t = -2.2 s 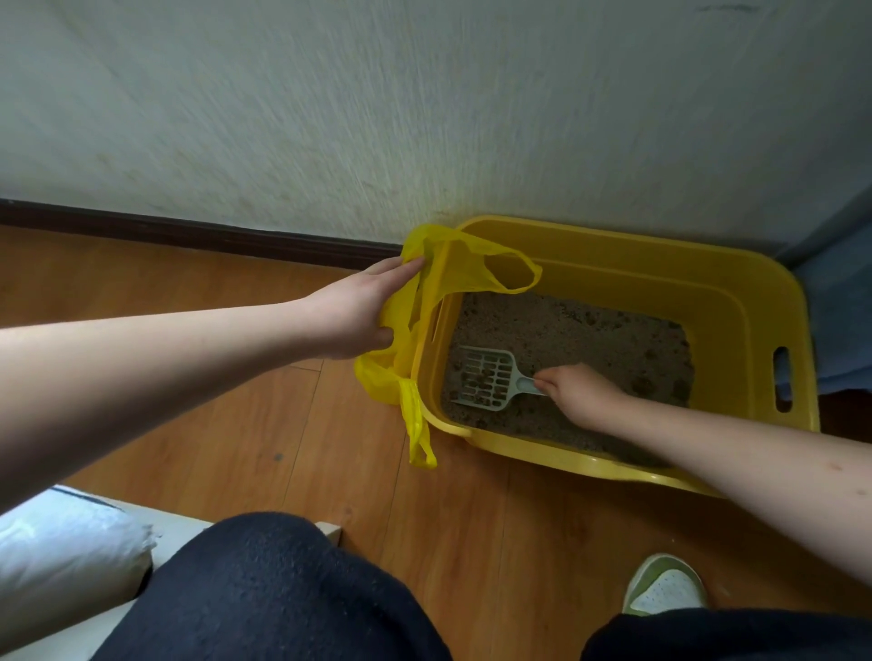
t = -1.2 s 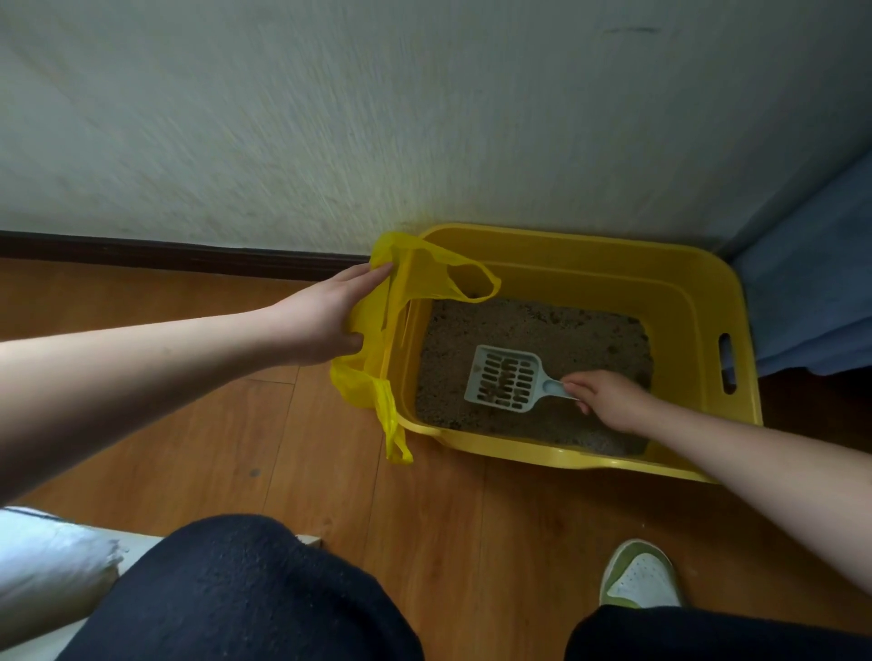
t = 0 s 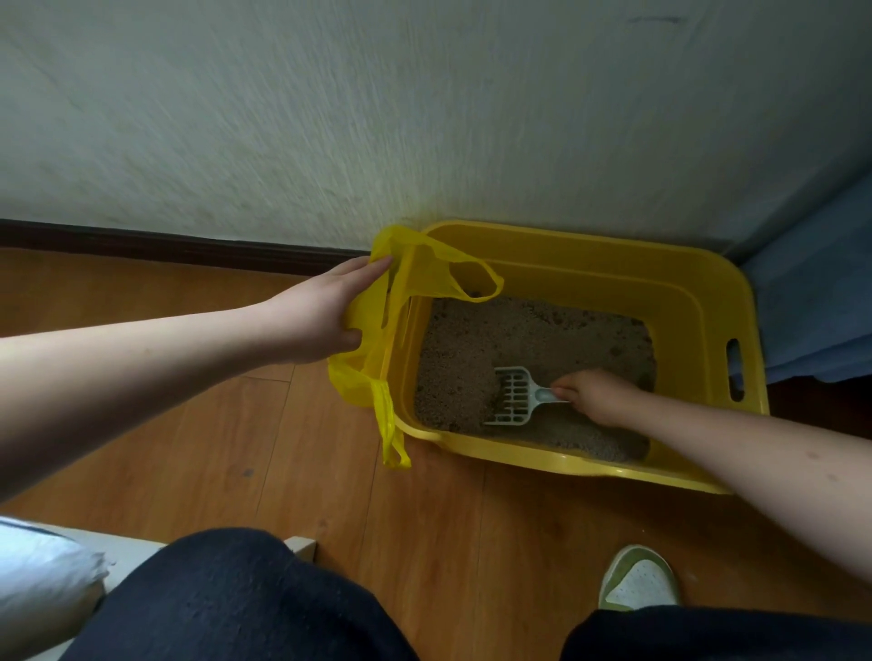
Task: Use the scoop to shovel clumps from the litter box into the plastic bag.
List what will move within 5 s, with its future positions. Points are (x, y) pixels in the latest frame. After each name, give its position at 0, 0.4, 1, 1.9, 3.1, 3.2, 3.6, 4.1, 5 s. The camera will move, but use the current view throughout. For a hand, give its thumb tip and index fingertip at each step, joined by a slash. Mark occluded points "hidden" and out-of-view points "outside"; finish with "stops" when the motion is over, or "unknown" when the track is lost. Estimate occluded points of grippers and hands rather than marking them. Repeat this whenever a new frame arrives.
pale blue slotted litter scoop: (522, 395) (502, 385) (509, 386) (494, 373) (438, 337) (423, 324) (376, 278) (360, 281) (375, 278)
yellow plastic bag: (380, 315) (378, 316) (380, 312) (382, 318) (349, 307) (341, 309) (328, 314) (327, 307) (338, 296)
left hand: (354, 335)/(392, 248) (355, 337)/(389, 250) (357, 333)/(395, 245) (350, 329)/(396, 242) (298, 292)/(371, 211) (300, 289)/(370, 209) (299, 292)/(367, 206) (292, 288)/(343, 198) (304, 282)/(340, 191)
right hand: (556, 387)/(550, 391) (542, 385)/(533, 393) (559, 390)/(546, 396) (548, 379)/(534, 388) (499, 344)/(485, 371) (485, 330)/(472, 359) (413, 269)/(420, 292) (391, 272)/(399, 282) (437, 285)/(407, 268)

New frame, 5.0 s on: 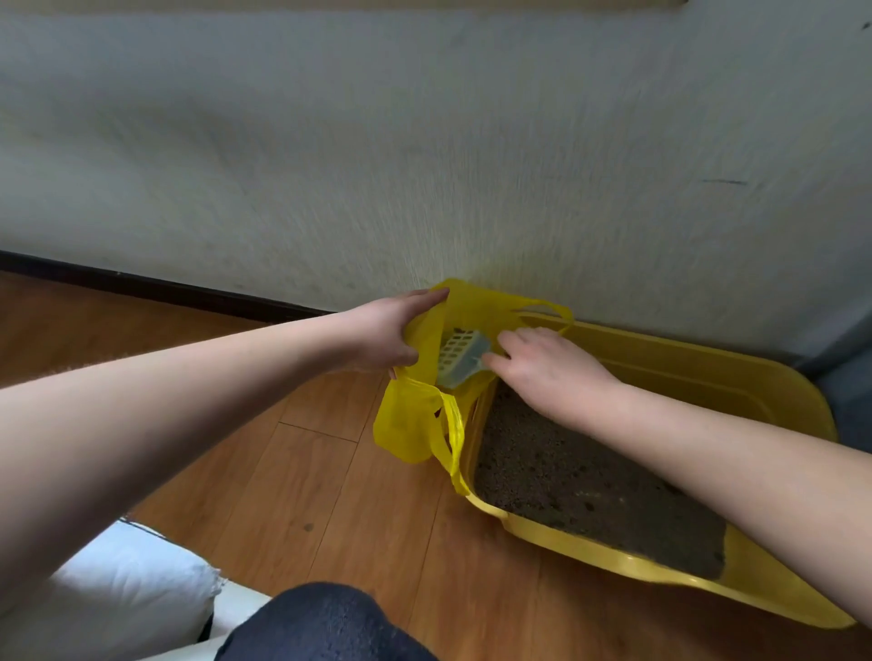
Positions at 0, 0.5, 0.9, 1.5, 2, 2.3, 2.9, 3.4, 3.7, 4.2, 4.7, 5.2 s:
pale blue slotted litter scoop: (465, 357) (473, 378) (495, 367) (665, 454) (779, 477) (768, 474) (725, 450) (694, 433) (677, 424) (649, 402) (630, 411) (631, 429)
yellow plastic bag: (433, 369) (431, 372) (437, 380) (482, 404) (495, 400) stops
left hand: (408, 355)/(445, 285) (409, 360)/(449, 288) (415, 372)/(459, 300) (458, 412)/(508, 341) (514, 422)/(550, 358) (529, 423)/(554, 359) (530, 424)/(558, 361) stops
right hand: (519, 369)/(492, 352) (545, 389)/(508, 367) (553, 370)/(529, 364) (739, 450)/(722, 456) (811, 469)/(806, 477) (793, 469)/(791, 475) unknown

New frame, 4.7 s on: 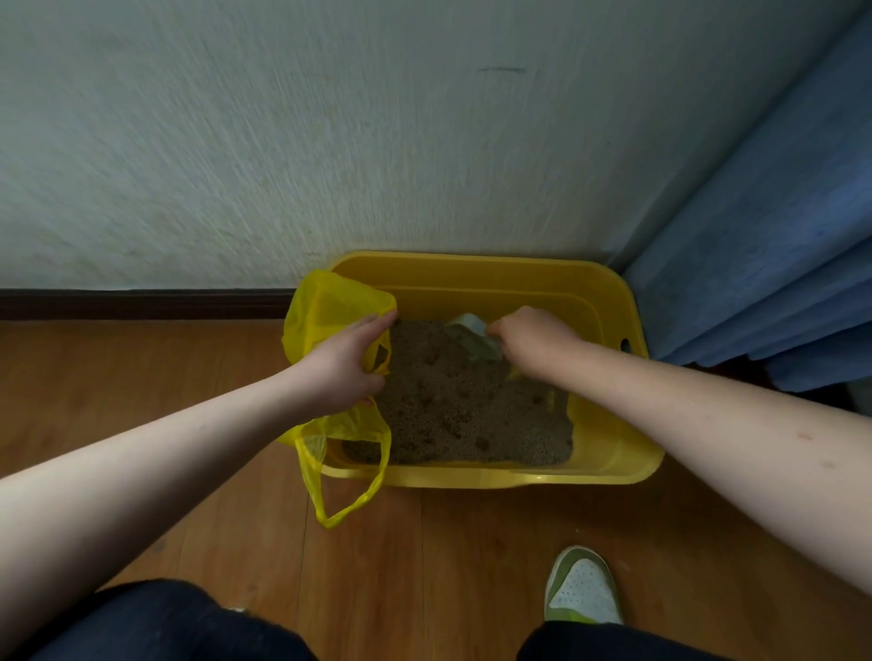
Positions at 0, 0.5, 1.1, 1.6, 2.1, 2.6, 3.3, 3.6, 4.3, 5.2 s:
pale blue slotted litter scoop: (477, 335) (479, 353) (491, 353) (485, 384) (530, 421) (473, 436) (426, 425) (449, 408) (503, 388) (532, 400)
left hand: (374, 379)/(396, 303) (374, 379)/(395, 304) (374, 383)/(396, 307) (373, 382)/(394, 307) (373, 385)/(394, 310) (363, 379)/(387, 302) (336, 369)/(371, 296) (339, 368)/(374, 295) (356, 385)/(386, 311) (355, 389)/(386, 315)
right hand: (510, 340)/(490, 338) (516, 347)/(486, 341) (526, 367)/(512, 362) (518, 374)/(492, 367) (568, 408)/(550, 405) (508, 442)/(495, 448) (464, 431)/(455, 441) (497, 427)/(483, 433) (553, 404)/(540, 412) (577, 399)/(576, 414)

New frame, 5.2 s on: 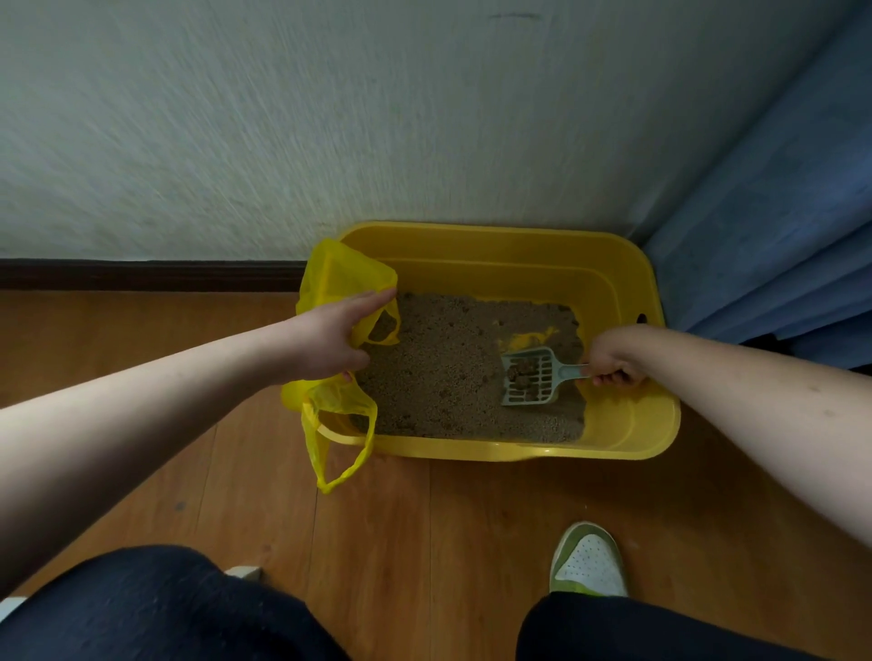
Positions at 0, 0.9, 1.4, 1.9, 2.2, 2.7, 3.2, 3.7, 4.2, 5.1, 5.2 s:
pale blue slotted litter scoop: (542, 375) (440, 403) (456, 388) (456, 388) (444, 392) (422, 390) (468, 381) (474, 370) (423, 350) (285, 313) (287, 320)
yellow plastic bag: (337, 331) (335, 327) (331, 326) (331, 324) (332, 325) (331, 326) (333, 325) (331, 329) (318, 325) (245, 351) (255, 350)
left hand: (362, 357)/(394, 284) (354, 346)/(388, 269) (350, 334)/(383, 260) (347, 335)/(384, 259) (343, 337)/(381, 262) (338, 339)/(378, 265) (339, 342)/(382, 263) (342, 350)/(383, 264) (298, 321)/(349, 240) (231, 328)/(272, 218) (244, 329)/(280, 219)
right hand: (588, 374)/(587, 390) (485, 411)/(471, 420) (507, 403)/(493, 410) (505, 396)/(494, 408) (498, 395)/(478, 404) (468, 398)/(452, 409) (517, 394)/(504, 402) (524, 384)/(510, 393) (479, 363)/(463, 374) (318, 304)/(319, 311) (318, 308)/(321, 318)

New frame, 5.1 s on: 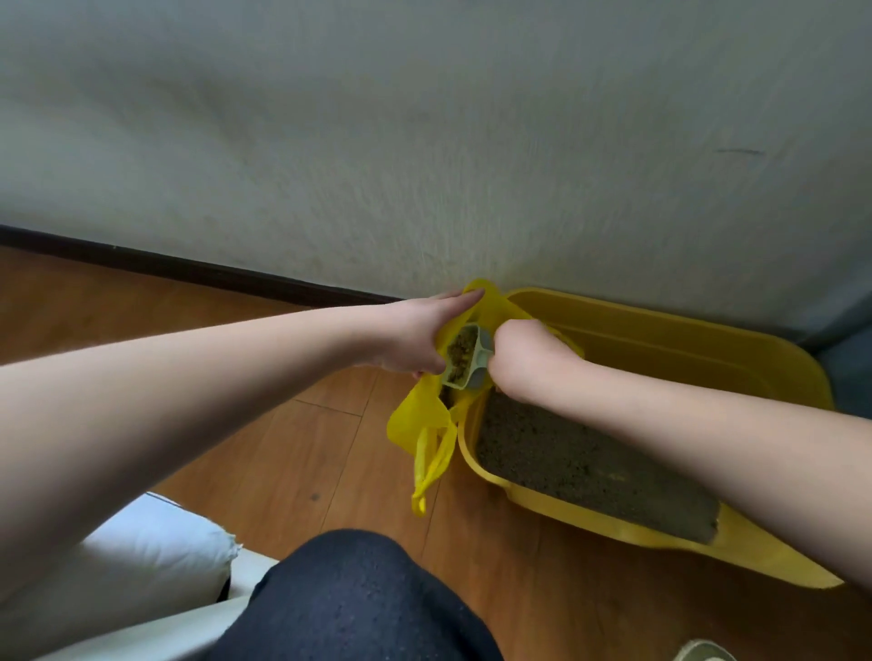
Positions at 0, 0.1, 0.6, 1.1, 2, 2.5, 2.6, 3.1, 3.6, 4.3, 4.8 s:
pale blue slotted litter scoop: (471, 357) (472, 363) (479, 326) (496, 323) (651, 450) (623, 475) (615, 477) (571, 471) (549, 462) (547, 442) (549, 427)
yellow plastic bag: (439, 382) (446, 383) (448, 357) (455, 358) (483, 384) stops
left hand: (434, 361)/(481, 280) (444, 364)/(487, 282) (442, 346)/(476, 263) (444, 349)/(474, 268) (471, 387)/(512, 313) (481, 404)/(524, 332) (482, 405)/(525, 333) (483, 403)/(525, 329) (481, 394)/(517, 318) (478, 391)/(516, 318) (483, 399)/(523, 324)
right hand: (500, 354)/(500, 361) (500, 358)/(502, 367) (515, 331)/(511, 348) (531, 322)/(518, 323) (697, 438)/(683, 440) (665, 478)/(653, 474) (656, 481)/(644, 477) (604, 481)/(595, 475) (574, 469)/(564, 467) (588, 460)/(577, 450) (601, 451)/(585, 441)

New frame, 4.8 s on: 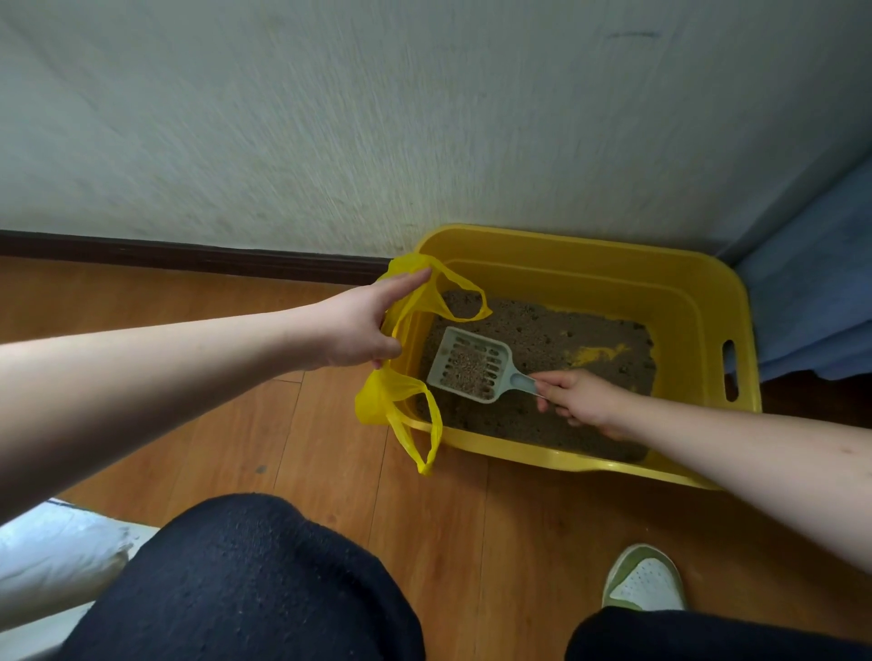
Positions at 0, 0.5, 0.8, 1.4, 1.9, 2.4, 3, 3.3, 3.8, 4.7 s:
pale blue slotted litter scoop: (485, 369) (497, 363) (490, 369) (414, 303) (363, 266) (375, 280) (437, 288) (502, 335) (529, 343) (494, 378)
yellow plastic bag: (399, 338) (399, 340) (396, 340) (344, 322) (333, 302) (344, 291) (361, 305) (366, 311) (376, 321) (374, 327)
left hand: (397, 349)/(433, 264) (397, 351)/(433, 266) (383, 351)/(432, 265) (308, 310)/(373, 224) (316, 291)/(370, 192) (317, 289)/(371, 187) (334, 300)/(376, 201) (339, 304)/(378, 209) (347, 312)/(387, 219) (353, 320)/(397, 227)
right hand: (536, 386)/(522, 378) (550, 377)/(537, 369) (545, 377)/(527, 371) (470, 303)/(453, 316) (392, 259)/(381, 274) (401, 278)/(397, 291) (512, 271)/(487, 273) (570, 315)/(544, 319) (574, 326)/(558, 329) (528, 379)/(516, 373)

